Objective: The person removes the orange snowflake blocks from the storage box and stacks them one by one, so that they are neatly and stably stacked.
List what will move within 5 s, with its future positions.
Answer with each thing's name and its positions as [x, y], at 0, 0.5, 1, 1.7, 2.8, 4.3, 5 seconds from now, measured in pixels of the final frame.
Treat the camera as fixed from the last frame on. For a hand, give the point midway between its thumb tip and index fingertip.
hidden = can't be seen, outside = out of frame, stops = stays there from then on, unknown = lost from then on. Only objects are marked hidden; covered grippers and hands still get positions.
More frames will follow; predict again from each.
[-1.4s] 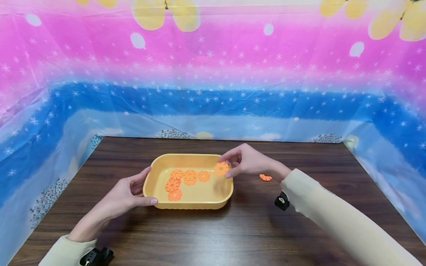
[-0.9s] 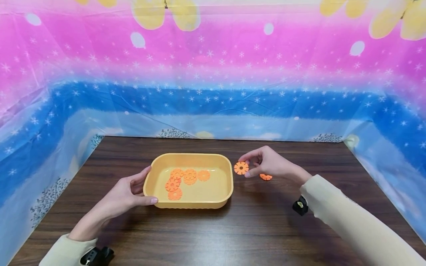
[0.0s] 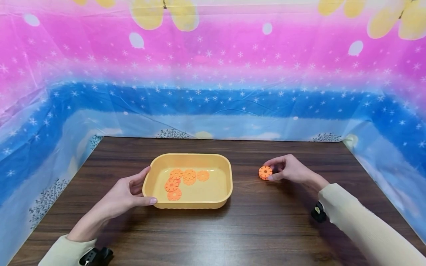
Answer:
right hand: [260, 170] [261, 171] [260, 171] [260, 172] [260, 169] [192, 155] [169, 169]

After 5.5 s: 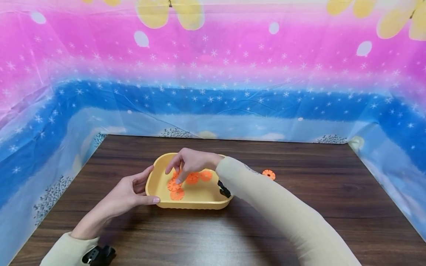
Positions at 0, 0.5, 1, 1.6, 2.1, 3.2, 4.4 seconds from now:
orange snowflake block: [174, 185] [174, 185] [174, 185] [174, 186] [174, 186] [175, 186] [176, 168]
right hand: [170, 176] [171, 181] [173, 182] [173, 184] [172, 183] [173, 185] [174, 166]

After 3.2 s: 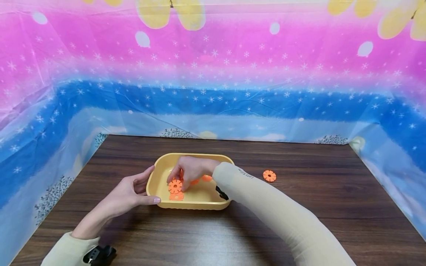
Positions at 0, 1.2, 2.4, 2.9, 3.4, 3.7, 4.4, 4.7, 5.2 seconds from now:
orange snowflake block: [175, 186] [177, 168] [237, 158] [257, 168] [266, 172] [270, 174] stops
right hand: [173, 185] [175, 166] [232, 158] [251, 166] [261, 170] [264, 171] stops

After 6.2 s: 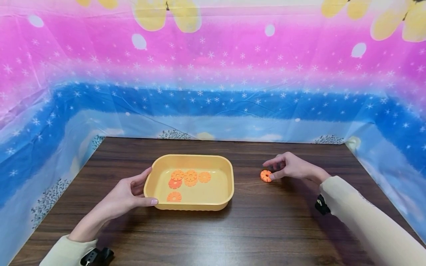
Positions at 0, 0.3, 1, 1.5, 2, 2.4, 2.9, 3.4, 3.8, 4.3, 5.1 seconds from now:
orange snowflake block: [174, 197] [174, 197] [174, 197] [174, 197] [174, 197] [174, 197] [174, 197] [175, 198] [182, 196] [187, 194] [188, 192]
right hand: [261, 169] [255, 167] [224, 164] [198, 169] [184, 183] [178, 191] [175, 194] [175, 195] [182, 192] [187, 190] [188, 189]

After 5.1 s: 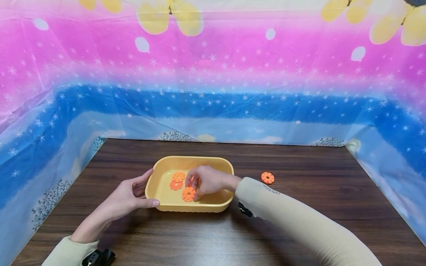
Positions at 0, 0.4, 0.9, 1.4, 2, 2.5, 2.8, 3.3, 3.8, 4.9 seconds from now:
orange snowflake block: [189, 194] [189, 194] [189, 191] [191, 185] [205, 178] [219, 175] [230, 175] [249, 174] [264, 174] [268, 177]
right hand: [189, 190] [188, 191] [188, 188] [191, 183] [201, 176] [216, 173] [228, 173] [246, 172] [259, 173] [264, 174]

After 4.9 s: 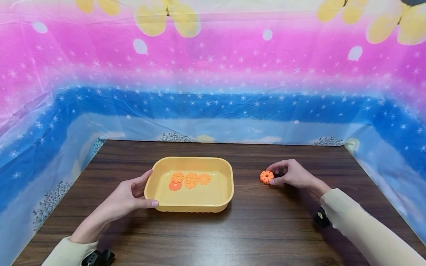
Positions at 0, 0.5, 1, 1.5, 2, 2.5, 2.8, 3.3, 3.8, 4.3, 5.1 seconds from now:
right hand: [263, 174] [262, 175] [262, 175] [263, 174] [259, 173] [244, 169] [231, 164] [204, 160] [181, 165] [175, 172] [173, 179]

